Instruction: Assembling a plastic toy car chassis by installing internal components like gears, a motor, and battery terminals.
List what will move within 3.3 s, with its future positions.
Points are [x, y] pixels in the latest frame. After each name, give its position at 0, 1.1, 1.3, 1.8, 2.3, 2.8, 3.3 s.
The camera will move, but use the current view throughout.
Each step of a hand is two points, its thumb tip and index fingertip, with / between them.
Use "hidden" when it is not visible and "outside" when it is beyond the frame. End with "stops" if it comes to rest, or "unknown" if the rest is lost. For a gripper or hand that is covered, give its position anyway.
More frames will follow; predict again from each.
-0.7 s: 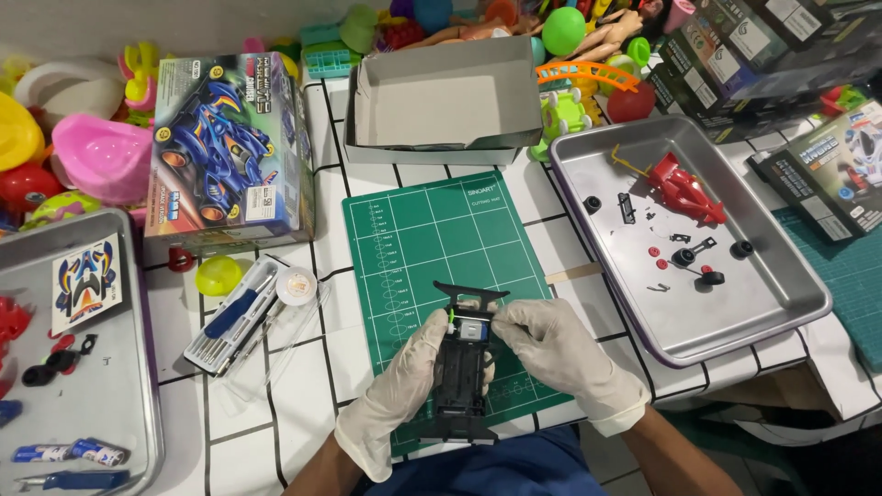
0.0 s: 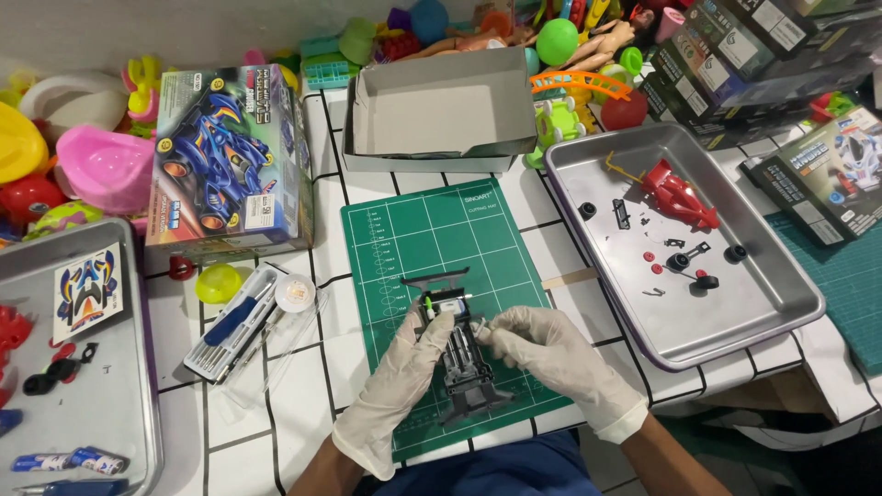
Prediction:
black toy car chassis with motor: [458, 347] [468, 330] [467, 329] [466, 328] [467, 330] [468, 308] [469, 311]
left hand: [449, 314]/[439, 294] [427, 304]/[429, 293] [433, 300]/[433, 292] [432, 297]/[436, 298] [418, 301]/[426, 290] [410, 307]/[421, 280] [459, 371]/[422, 291]
right hand: [493, 333]/[485, 336] [496, 290]/[491, 285] [485, 285]/[479, 275] [477, 285]/[472, 282] [501, 301]/[492, 292] [486, 379]/[506, 314] [500, 329]/[480, 302]

